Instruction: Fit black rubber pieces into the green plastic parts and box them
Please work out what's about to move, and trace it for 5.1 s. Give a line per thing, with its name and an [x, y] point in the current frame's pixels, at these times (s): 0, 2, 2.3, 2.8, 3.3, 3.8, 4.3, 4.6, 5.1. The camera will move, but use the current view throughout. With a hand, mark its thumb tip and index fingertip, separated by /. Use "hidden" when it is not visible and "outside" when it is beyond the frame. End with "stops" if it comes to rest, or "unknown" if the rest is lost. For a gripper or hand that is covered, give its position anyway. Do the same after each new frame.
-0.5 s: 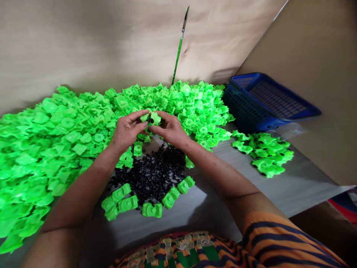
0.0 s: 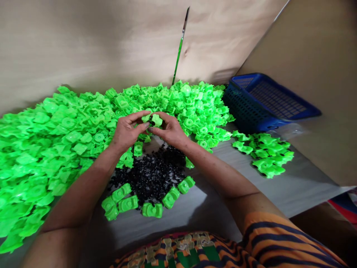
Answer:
green plastic part with black pieces: [152, 120] [261, 137] [256, 140] [244, 145] stops
green plastic part: hidden hidden hidden [131, 117] [130, 111] [126, 99] [132, 100] [135, 103] [136, 105]
green plastic part: [121, 193] [121, 193] [121, 193] [121, 193] [121, 193] [121, 193] [124, 187] [126, 185] [128, 180]
pile of small black rubber pieces: [150, 176] [150, 176] [150, 176] [153, 168] [152, 164] [154, 160] [156, 157] [157, 156] [161, 155]
left hand: [151, 124]/[152, 114] [144, 151]/[142, 155] [140, 146]/[142, 147] [136, 119]/[137, 111] [132, 118]/[137, 105] [125, 117]/[134, 98] [128, 116]/[139, 101] [131, 118]/[142, 104] [133, 119]/[143, 105]
right hand: [142, 129]/[146, 120] [250, 140]/[256, 135] [235, 133]/[237, 129] [148, 196]/[146, 193] [147, 175]/[142, 172] [141, 183]/[135, 183] [132, 194]/[108, 198] [112, 195]/[108, 200] [133, 175]/[133, 177]

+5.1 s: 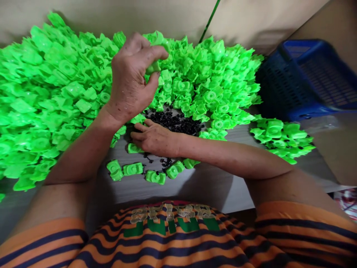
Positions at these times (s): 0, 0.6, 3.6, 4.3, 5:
green plastic part: [156, 54] [156, 51] [146, 54] [149, 49] [154, 54]
green plastic part: [175, 170] [175, 170] [174, 171] [168, 165] [173, 157]
green plastic part: [135, 148] [137, 140] [143, 136] stops
pile of small black rubber pieces: [172, 128] [176, 130] [174, 133] [172, 133] [181, 128]
left hand: [149, 76]/[165, 57] [149, 74]/[165, 53] [135, 72]/[146, 46] [133, 79]/[160, 45] [138, 82]/[164, 54]
right hand: [140, 144]/[140, 146] [138, 139]/[141, 139] [176, 174]/[176, 166] [168, 172]/[168, 159] [145, 192]/[132, 182]

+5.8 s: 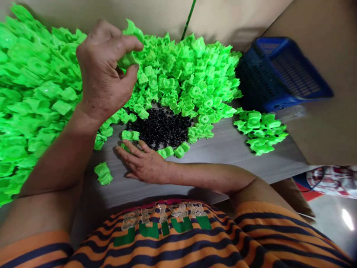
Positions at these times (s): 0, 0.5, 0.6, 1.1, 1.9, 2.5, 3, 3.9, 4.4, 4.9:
green plastic part: [131, 45] [126, 39] [126, 38] [124, 33] [119, 27] [127, 70] [129, 69] [129, 73] [139, 79] [135, 75]
green plastic part: [131, 136] [128, 135] [128, 135] [122, 127] hidden hidden hidden hidden hidden hidden
green plastic part: [103, 173] [103, 173] [103, 173] [103, 173] [139, 126] [164, 93] hidden hidden hidden hidden
left hand: [130, 72]/[141, 46] [134, 64]/[137, 41] [134, 63]/[136, 39] [123, 61]/[135, 35] [120, 67]/[131, 31] [141, 66]/[137, 66] [143, 68]/[141, 63] [140, 73]/[142, 67] [146, 87]/[145, 78] [145, 71]/[140, 62]
right hand: [125, 173]/[121, 156] [132, 134]/[134, 132] [132, 132]/[135, 132] [120, 133]/[126, 129] [94, 181]/[96, 178] [162, 93]/[160, 84] [144, 114]/[140, 112] [155, 114]/[152, 115] [145, 123]/[145, 123] [151, 107]/[152, 111]

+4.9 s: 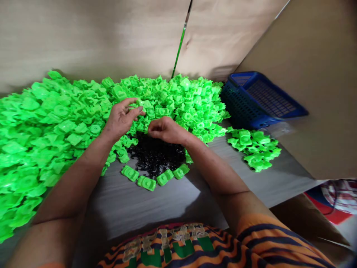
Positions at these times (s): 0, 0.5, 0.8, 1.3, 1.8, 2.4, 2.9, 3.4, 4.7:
green plastic part: [136, 110] [147, 113] [151, 117] [152, 117] [154, 116] [152, 114] stops
left hand: [143, 108]/[140, 101] [153, 107]/[149, 106] [154, 109]/[152, 107] [152, 116]/[156, 107] [152, 118]/[156, 106] [158, 117]/[155, 107] [152, 112]/[150, 102] [156, 118]/[153, 104] [153, 111]/[152, 104]
right hand: [149, 133]/[150, 137] [151, 103]/[157, 108] [155, 105]/[157, 104] [154, 111]/[152, 111] [157, 107]/[156, 111] [153, 110]/[156, 114] [154, 112]/[155, 117] stops

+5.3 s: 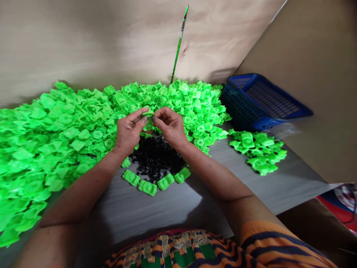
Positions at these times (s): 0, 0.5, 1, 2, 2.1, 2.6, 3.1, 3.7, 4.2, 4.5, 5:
green plastic part: [148, 118] [148, 119] [139, 114] [143, 115] [144, 115] [142, 114] [141, 115] [143, 118] [145, 118] [145, 118] [145, 115]
small black axle-shaped piece: hidden hidden [138, 110] [142, 112] [144, 111] [140, 111] [140, 110] [141, 112] [144, 113] stops
left hand: [150, 115]/[150, 109] [151, 118]/[150, 111] [139, 112]/[137, 103] [148, 121]/[145, 105] [150, 122]/[146, 106] [147, 123]/[142, 105] [146, 122]/[141, 105] [140, 116]/[142, 106] [142, 122]/[146, 107] [146, 123]/[146, 106] [149, 121]/[146, 103]
right hand: [147, 115]/[155, 119] [146, 116]/[154, 122] [152, 139]/[149, 142] [154, 123]/[154, 123] [153, 123]/[154, 123] [148, 123]/[151, 123] [148, 124]/[150, 124] [148, 126]/[149, 127] [148, 127]/[150, 127] [150, 125]/[150, 126] [150, 123]/[151, 123]

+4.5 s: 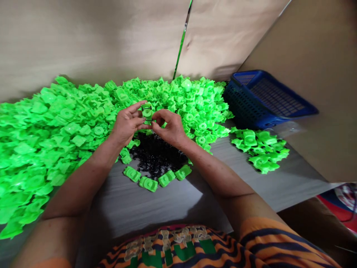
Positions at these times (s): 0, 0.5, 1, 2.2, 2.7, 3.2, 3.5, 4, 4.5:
green plastic part: [147, 114] [147, 111] [148, 111] [147, 112] [142, 108] [144, 112] [143, 110] [139, 113] [135, 111]
small black axle-shaped piece: [147, 108] [147, 106] [148, 106] [147, 107] [140, 102] [143, 105] [141, 104] [138, 106] [132, 109]
small black axle-shaped piece: [149, 121] [150, 119] [151, 118] [149, 120] [143, 115] [144, 117] [144, 116] hidden hidden
left hand: [148, 119]/[148, 102] [151, 117]/[148, 99] [150, 117]/[149, 99] [150, 118]/[149, 100] [143, 103]/[139, 98] [145, 108]/[144, 101] [145, 111]/[143, 99] [144, 108]/[141, 99] [149, 106]/[142, 106]
right hand: [152, 122]/[152, 122] [152, 119]/[153, 119] [151, 118]/[155, 118] [146, 119]/[154, 121] [148, 135]/[145, 136] [147, 136]/[144, 136] [149, 131]/[149, 135] [147, 117]/[156, 127] [154, 128]/[150, 131]

